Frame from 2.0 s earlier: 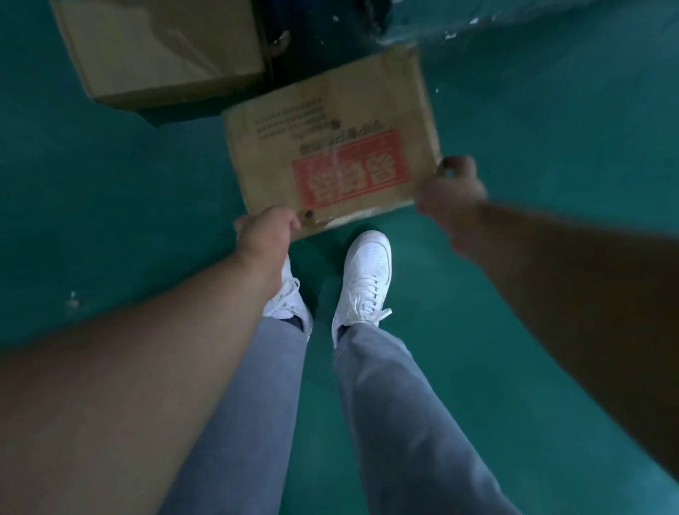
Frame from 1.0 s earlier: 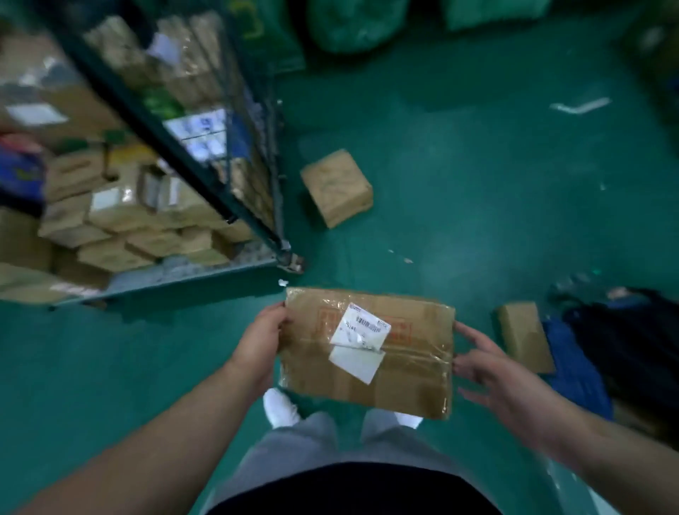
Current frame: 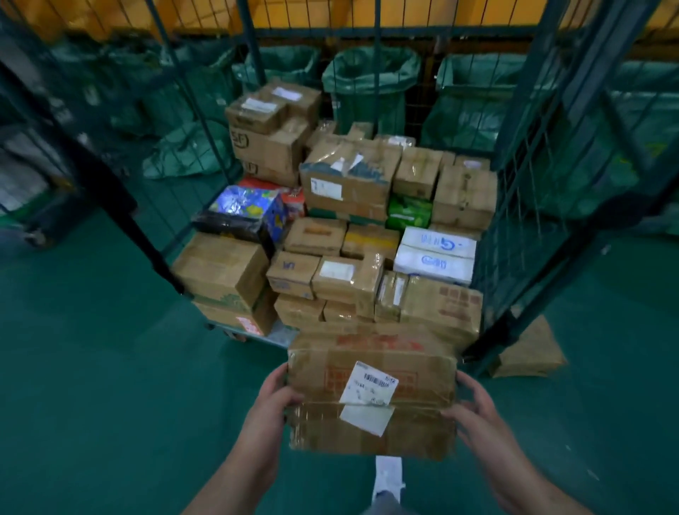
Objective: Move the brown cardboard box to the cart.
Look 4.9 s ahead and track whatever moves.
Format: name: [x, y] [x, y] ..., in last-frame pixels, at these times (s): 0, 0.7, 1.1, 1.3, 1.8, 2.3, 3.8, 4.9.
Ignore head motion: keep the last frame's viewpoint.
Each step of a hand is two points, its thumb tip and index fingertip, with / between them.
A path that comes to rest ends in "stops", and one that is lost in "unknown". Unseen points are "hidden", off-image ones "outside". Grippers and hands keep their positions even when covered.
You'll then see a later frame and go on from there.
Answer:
brown cardboard box with red stamp: [372, 391] [366, 165] [347, 95] [356, 71] [398, 71] [401, 103] hidden hidden
left hand: [299, 394]/[301, 363] [325, 212]/[314, 205] [320, 139]/[320, 126] [335, 106]/[338, 93] [373, 99]/[367, 91] [376, 124]/[368, 132] [439, 281]/[432, 279] outside
right hand: [437, 408]/[445, 373] [399, 222]/[411, 211] [385, 159]/[400, 150] [388, 122]/[401, 112] [415, 92]/[426, 100] [417, 134]/[423, 147] [460, 288]/[453, 283] outside

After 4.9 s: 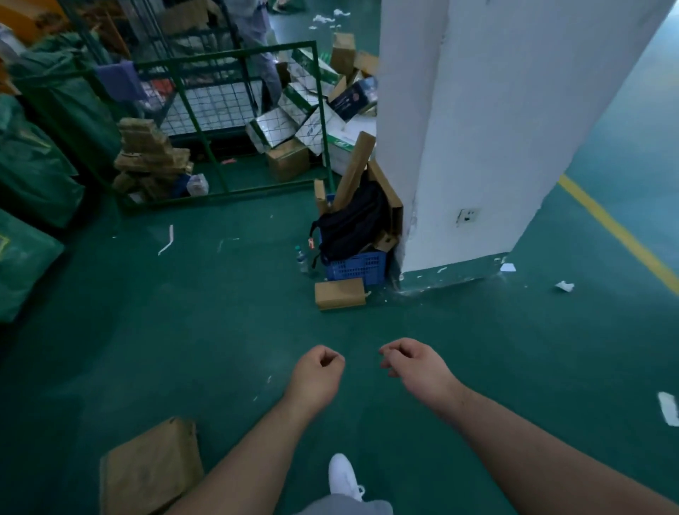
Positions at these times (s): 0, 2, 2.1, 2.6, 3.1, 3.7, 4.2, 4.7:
long brown cardboard box with white label: [341, 294] [341, 287] [338, 284] [321, 227] [297, 314] outside outside hidden
left hand: [340, 356]/[342, 362] [324, 295]/[320, 297] [324, 290]/[320, 291] [288, 243]/[295, 246] [285, 370]/[292, 375] outside unknown
right hand: [388, 347]/[380, 351] [357, 288]/[358, 289] [356, 281]/[359, 284] [336, 201]/[331, 216] [291, 266]/[291, 292] outside outside unknown

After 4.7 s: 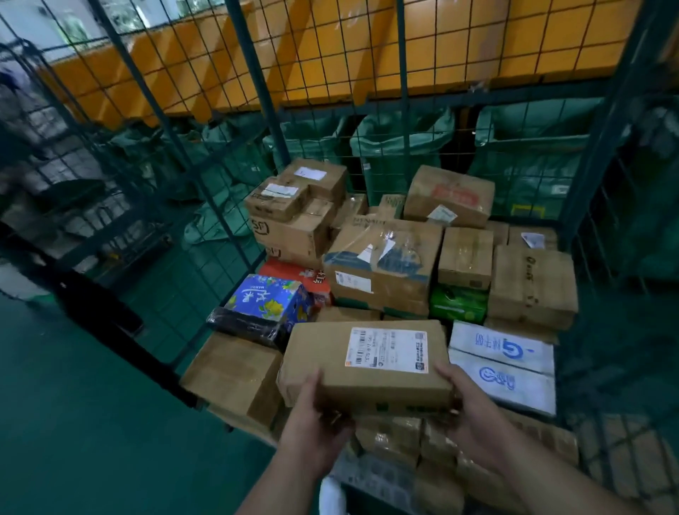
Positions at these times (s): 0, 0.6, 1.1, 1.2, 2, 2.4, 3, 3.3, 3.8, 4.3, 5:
long brown cardboard box with white label: [366, 364] [331, 241] [358, 201] [361, 199] [369, 196] stops
left hand: [324, 368]/[331, 386] [305, 234]/[312, 246] [337, 195]/[338, 211] [343, 191]/[341, 207] [362, 230]/[364, 237] [349, 298]/[351, 306] outside outside outside outside outside
right hand: [433, 363]/[422, 371] [361, 244]/[365, 247] [367, 263]/[377, 249] [369, 266]/[377, 254] [369, 266]/[378, 256] [365, 290]/[369, 299] outside outside outside unknown

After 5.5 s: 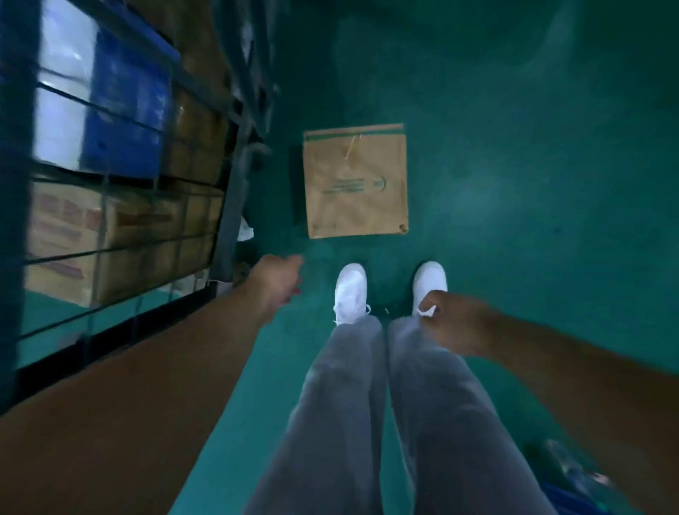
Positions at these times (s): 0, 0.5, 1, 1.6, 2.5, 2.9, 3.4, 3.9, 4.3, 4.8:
square brown cardboard box with green print: [355, 182] [357, 190] [382, 280] outside outside outside outside hidden outside outside
left hand: [298, 259]/[299, 271] [318, 238]/[319, 231] [320, 283]/[315, 266] outside outside outside outside unknown
right hand: [419, 318]/[419, 318] [404, 242]/[402, 237] [447, 273]/[433, 258] outside outside outside unknown

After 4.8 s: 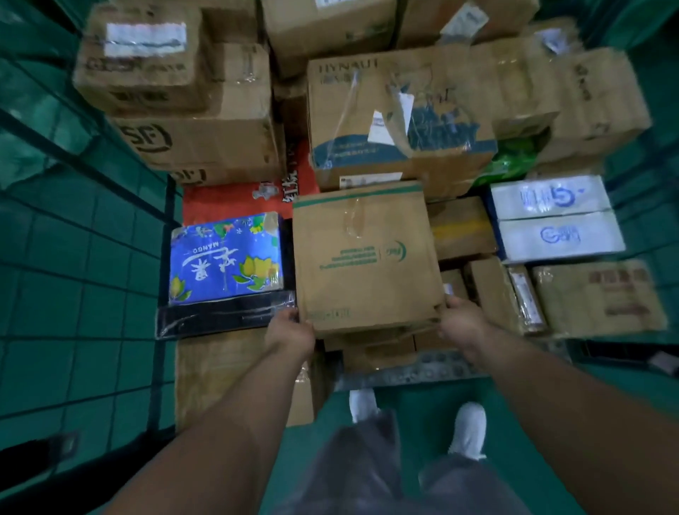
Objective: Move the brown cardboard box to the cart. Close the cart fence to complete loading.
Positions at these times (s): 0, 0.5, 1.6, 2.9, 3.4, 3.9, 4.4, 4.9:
square brown cardboard box with green print: [366, 258] [368, 276] stops
black strap with metal buckle tongue: [42, 467] [42, 467] outside [381, 456] [388, 402] [393, 361] [333, 464] hidden
left hand: [308, 322]/[302, 314] [298, 376]/[302, 375] outside outside unknown
right hand: [436, 314]/[428, 300] [420, 380]/[415, 383] outside outside outside outside outside unknown

